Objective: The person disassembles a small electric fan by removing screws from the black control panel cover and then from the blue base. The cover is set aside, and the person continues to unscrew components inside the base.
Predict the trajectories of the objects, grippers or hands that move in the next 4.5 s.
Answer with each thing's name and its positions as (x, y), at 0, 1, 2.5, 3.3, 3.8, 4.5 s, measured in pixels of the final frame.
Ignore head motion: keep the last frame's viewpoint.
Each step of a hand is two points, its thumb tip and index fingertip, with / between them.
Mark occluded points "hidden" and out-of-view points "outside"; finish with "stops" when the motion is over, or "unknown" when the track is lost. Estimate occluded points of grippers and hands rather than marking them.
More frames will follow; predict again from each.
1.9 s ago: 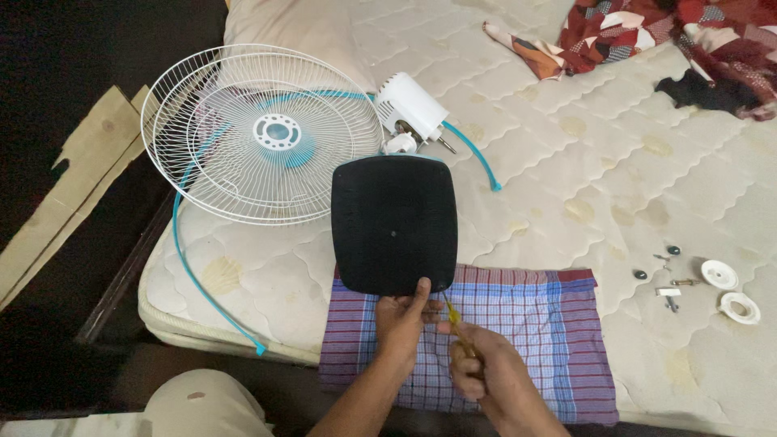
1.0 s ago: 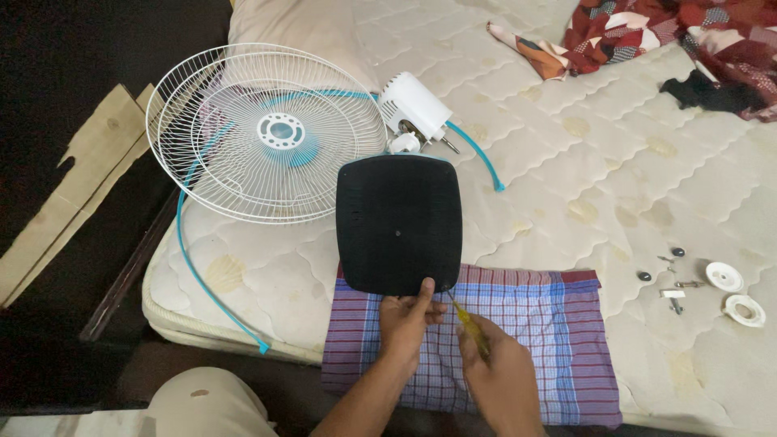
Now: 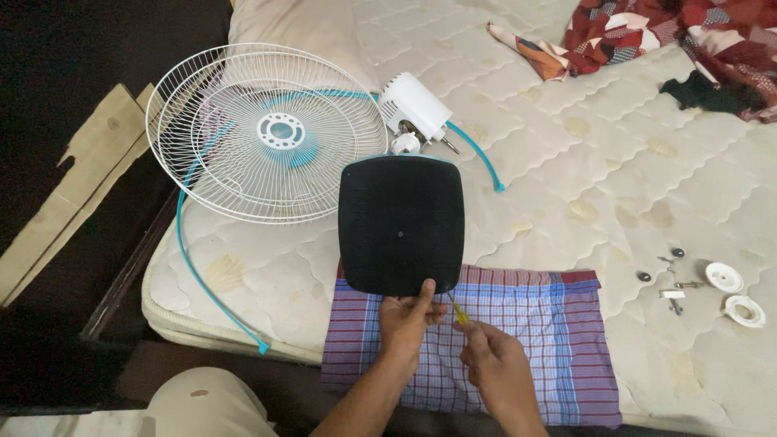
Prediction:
right hand: (473, 328)/(455, 332) (458, 325)/(464, 311) (457, 329)/(467, 308) (480, 312)/(468, 338) (472, 321)/(462, 322) (466, 317)/(465, 313)

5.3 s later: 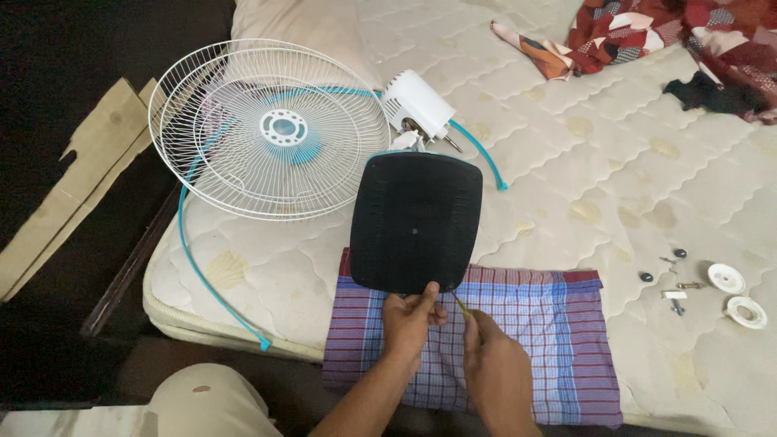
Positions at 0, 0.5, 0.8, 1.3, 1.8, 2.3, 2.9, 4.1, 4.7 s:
yellow-handled screwdriver: (465, 312) (462, 312) (463, 312) (462, 309) (462, 306) (462, 307) (466, 315) (453, 334) (454, 341)
left hand: (435, 284)/(424, 297) (436, 284)/(433, 303) (435, 288)/(423, 299) (435, 286)/(423, 298) (437, 287)/(428, 300) (436, 286)/(427, 297) (439, 286)/(438, 304) (451, 314)/(456, 324) (447, 316)/(455, 325)
right hand: (470, 323)/(470, 320) (462, 323)/(469, 313) (466, 329)/(468, 308) (466, 326)/(462, 304) (466, 322)/(464, 304) (469, 327)/(462, 306) (466, 322)/(464, 308) (445, 364)/(472, 318) (459, 361)/(447, 374)

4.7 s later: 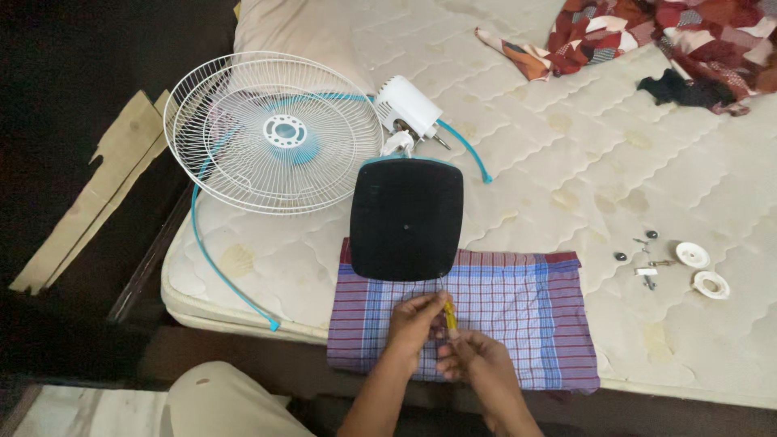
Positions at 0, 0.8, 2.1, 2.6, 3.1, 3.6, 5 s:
right hand: (454, 332)/(443, 344) (446, 337)/(444, 335) (461, 324)/(446, 336) (452, 327)/(449, 328) (453, 324)/(446, 329) (458, 330)/(454, 328) (447, 336)/(456, 327)

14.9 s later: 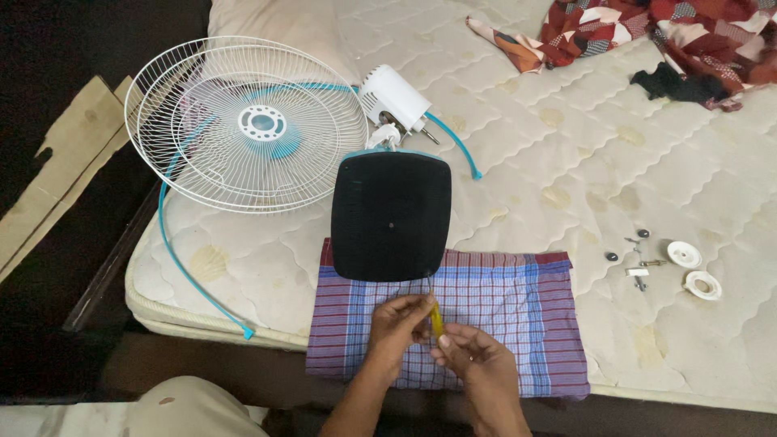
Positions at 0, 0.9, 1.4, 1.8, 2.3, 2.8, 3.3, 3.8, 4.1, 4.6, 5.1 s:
blue fan base with black cover: (391, 217) (391, 217) (391, 217) (391, 217) (391, 217) (391, 217) (391, 217) (391, 217) (387, 217) (356, 215) (372, 253)
yellow-handled screwdriver: (436, 316) (434, 318) (436, 318) (435, 319) (436, 317) (436, 317) (434, 315) (455, 311) (474, 310) (485, 311) (501, 321)
left hand: (432, 300)/(433, 302) (431, 300)/(435, 303) (434, 303)/(436, 304) (433, 303)/(436, 303) (434, 302)/(433, 306) (436, 302)/(438, 305) (429, 298)/(436, 307) (433, 292)/(424, 288) (407, 279)/(416, 283) (381, 266)/(395, 281) (401, 304)/(409, 319)
right hand: (446, 341)/(444, 332) (441, 341)/(437, 333) (443, 343)/(443, 336) (445, 337)/(428, 335) (441, 338)/(436, 334) (440, 337)/(438, 331) (441, 340)/(439, 331) (452, 333)/(449, 326) (459, 328)/(456, 328) (468, 333)/(467, 328) (484, 332)/(480, 327)

